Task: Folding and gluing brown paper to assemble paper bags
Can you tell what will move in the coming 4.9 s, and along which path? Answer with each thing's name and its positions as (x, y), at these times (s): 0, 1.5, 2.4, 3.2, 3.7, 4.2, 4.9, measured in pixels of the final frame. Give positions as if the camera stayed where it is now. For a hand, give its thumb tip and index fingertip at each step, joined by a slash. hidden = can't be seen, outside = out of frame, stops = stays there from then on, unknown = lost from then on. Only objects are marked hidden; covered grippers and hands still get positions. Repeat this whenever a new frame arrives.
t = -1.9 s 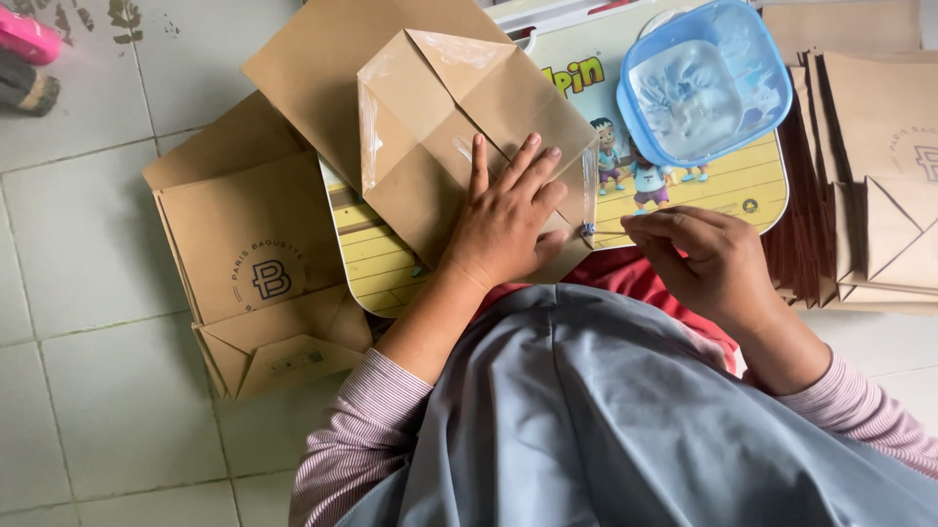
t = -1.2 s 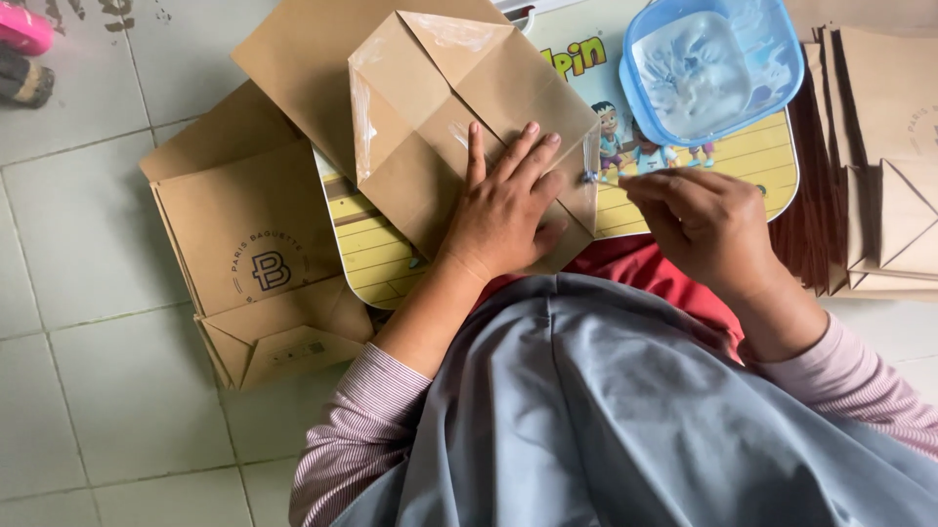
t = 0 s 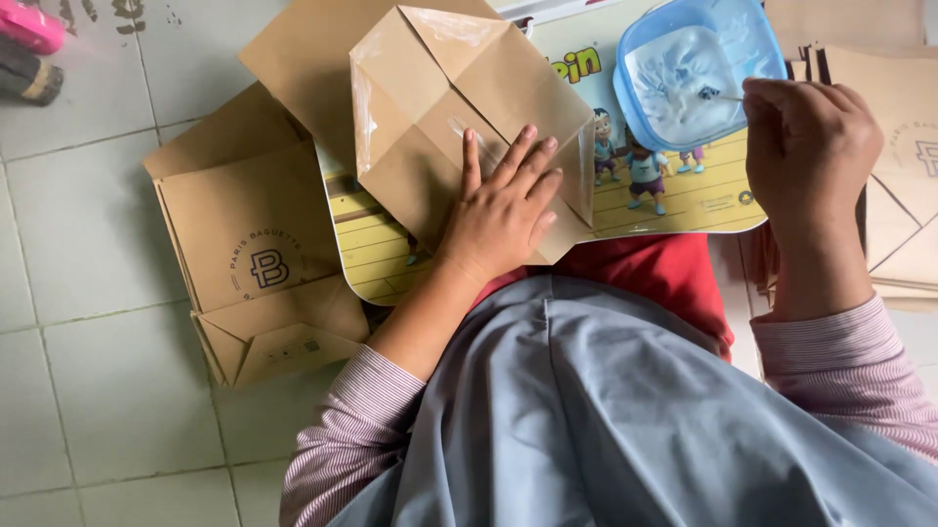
brown paper bag: (418, 102) (416, 114) (420, 127) (420, 128) (422, 128) (424, 123) (429, 113)
thin glue applicator stick: (744, 100) (608, 240) (503, 253) (565, 260) (564, 258) (491, 259) (732, 97)
left hand: (555, 215)/(561, 175) (532, 191)/(541, 164) (431, 240)/(438, 237) (433, 245)/(437, 239) (433, 244)/(439, 236) (435, 240)/(438, 236) (422, 241)/(420, 220)
right hand: (755, 89)/(747, 93) (633, 227)/(626, 228) (496, 252)/(488, 256) (585, 261)/(566, 259) (571, 260)/(559, 261) (493, 263)/(483, 269) (779, 98)/(763, 89)

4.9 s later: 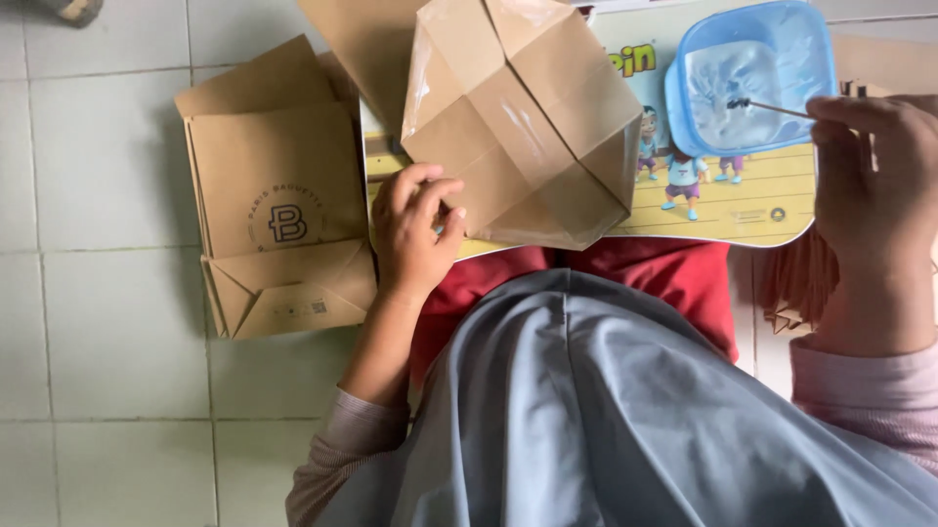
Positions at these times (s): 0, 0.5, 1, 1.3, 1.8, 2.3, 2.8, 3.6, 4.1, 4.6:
thin glue applicator stick: (784, 111) (776, 131) stops
left hand: (454, 213)/(457, 190) (434, 208)/(390, 103) (415, 210)/(390, 99) (421, 210)/(429, 155) (470, 153)/(477, 126) (482, 178)/(472, 120) (482, 178)/(492, 131) (460, 126)/(471, 140) (472, 190)/(478, 133) (478, 195)/(478, 140)
right hand: (831, 119)/(817, 107) (589, 145)/(569, 122) (572, 103)/(553, 32) (564, 126)/(544, 110) (495, 157)/(480, 129) (557, 137)/(554, 89) (542, 205)/(526, 168) (540, 192)/(540, 104) (493, 214)/(484, 177) (469, 221)/(471, 140)

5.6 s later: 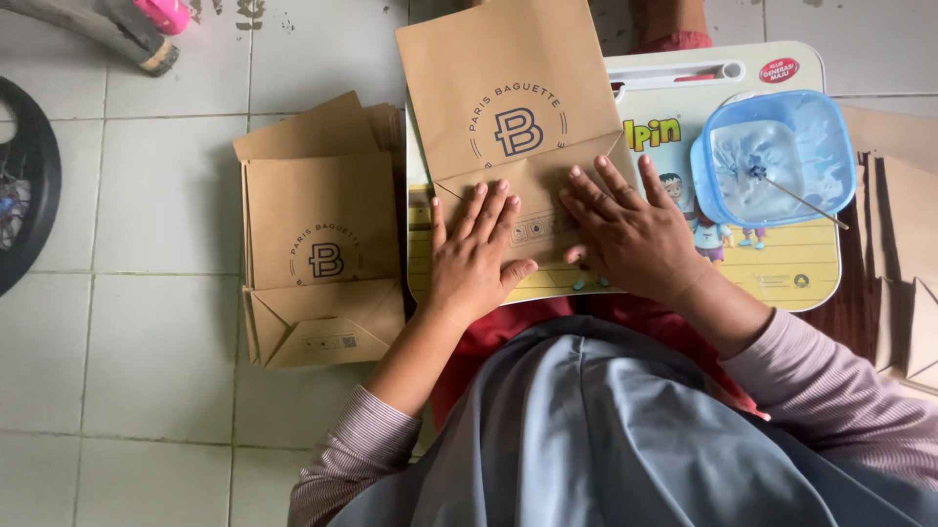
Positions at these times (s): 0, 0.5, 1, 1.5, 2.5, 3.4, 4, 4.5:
brown paper bag: (516, 132) (518, 133) (516, 134) (512, 131) (529, 122) (531, 119) (533, 117) (544, 113)
left hand: (540, 267)/(516, 202) (542, 266)/(513, 198) (545, 272)/(514, 200) (539, 259)/(509, 199) (524, 300)/(483, 231) (542, 248)/(509, 184) (541, 255)/(514, 185) (512, 224)/(441, 176)
right hand: (556, 260)/(562, 193) (591, 267)/(596, 206) (576, 282)/(582, 209) (532, 251)/(531, 186) (560, 244)/(560, 177) (621, 278)/(621, 231) (537, 253)/(541, 173) (572, 186)/(620, 122)

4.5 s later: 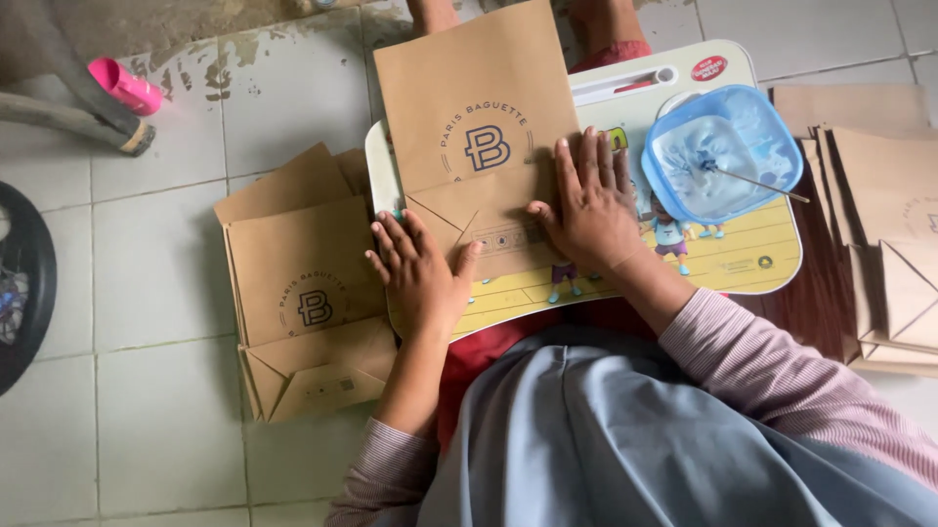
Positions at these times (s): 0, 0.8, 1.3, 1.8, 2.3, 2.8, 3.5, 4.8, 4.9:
brown paper bag: (485, 146) (491, 131) outside (913, 227) (903, 232) (876, 203) stops
brown paper bag: (308, 296) (308, 296) (308, 296) (308, 296) (308, 296) (308, 296) (310, 305) (456, 155) (480, 171)
left hand: (480, 250)/(405, 215) (457, 328)/(399, 282) (845, 362)/(874, 270) (803, 355)/(837, 303) (778, 342)/(808, 286) (600, 300)/(611, 247) (285, 355)/(243, 363) (400, 253)/(325, 226) (445, 246)/(396, 207)
right hand: (529, 207)/(563, 141) (737, 237)/(747, 167) outside (876, 265)/(901, 242) (802, 261)/(842, 222) (865, 280)/(843, 256) (432, 344)/(411, 315) (594, 217)/(614, 166) (606, 226)/(606, 193)

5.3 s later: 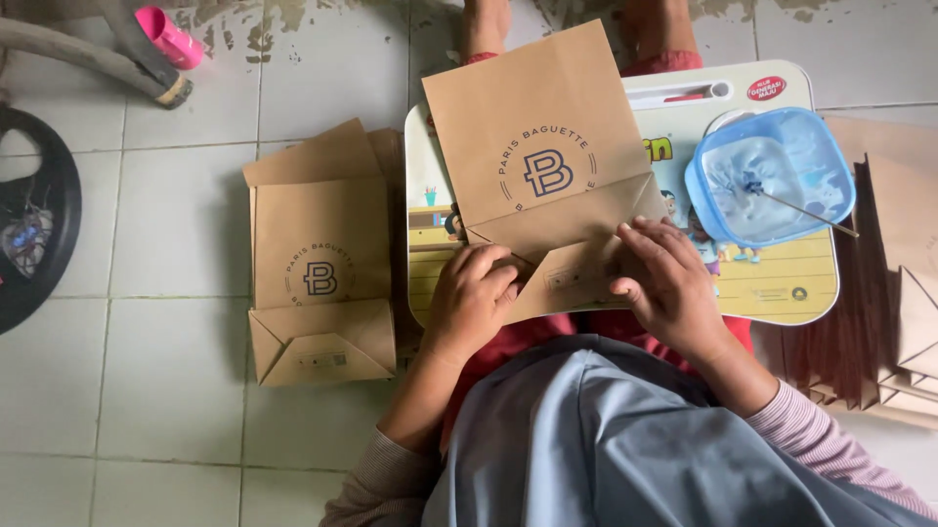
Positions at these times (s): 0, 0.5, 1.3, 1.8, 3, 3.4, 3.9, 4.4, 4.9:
brown paper bag: (545, 176) (556, 180) (569, 178) (565, 173) (554, 169) (563, 158) (574, 162) (569, 163) (558, 170)
thin glue applicator stick: (805, 211) (805, 211) (805, 211) (805, 211) (805, 211) (805, 211) (795, 189) (791, 164) (646, 219)
left hand: (519, 285)/(516, 273) (561, 300)/(553, 270) (579, 262)/(540, 186) (519, 264)/(493, 201) (524, 261)/(495, 201) (528, 253)/(500, 197) (533, 253)/(504, 199) stops
right hand: (609, 286)/(623, 227) (610, 339)/(613, 326) (584, 345)/(594, 264) (590, 341)/(593, 263) (549, 290)/(531, 240) (792, 215)/(834, 170) (781, 184)/(798, 177) (796, 155)/(795, 158) (674, 205)/(671, 202)

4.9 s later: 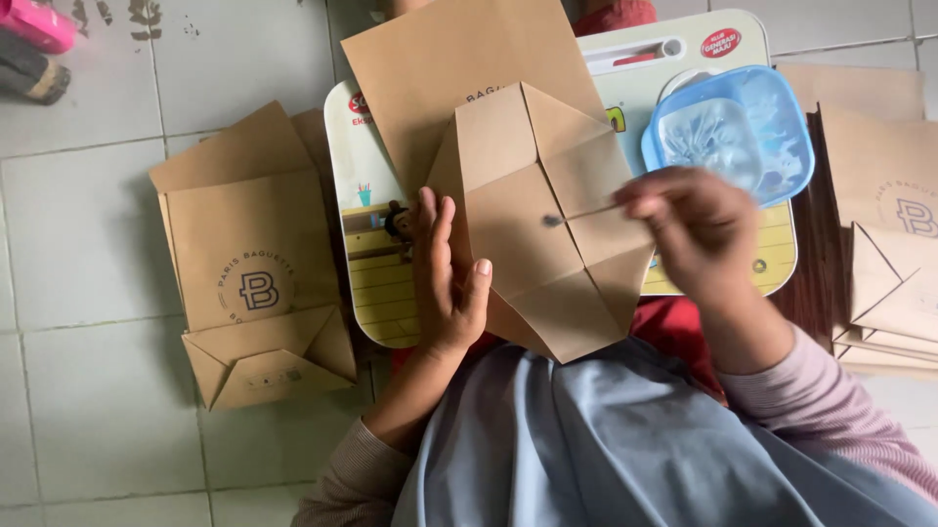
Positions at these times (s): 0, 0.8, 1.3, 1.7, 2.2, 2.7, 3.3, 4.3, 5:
thin glue applicator stick: (601, 209) (518, 233) (562, 232) (588, 216) (535, 236) (535, 237) (535, 231) (538, 227) (516, 225)
left hand: (485, 261)/(448, 199) (476, 268)/(446, 204) (498, 272)/(481, 234) (491, 273)/(459, 221) (477, 276)/(429, 218) (478, 278)/(428, 221) (477, 276)/(429, 220) (489, 259)/(466, 205) (465, 269)/(434, 209)
right hand: (630, 196)/(627, 191) (502, 232)/(504, 223) (584, 219)/(579, 214) (622, 249)/(610, 256) (577, 254)/(546, 252) (577, 254)/(542, 255) (572, 255)/(542, 251) (574, 253)/(548, 245) (540, 253)/(532, 234)

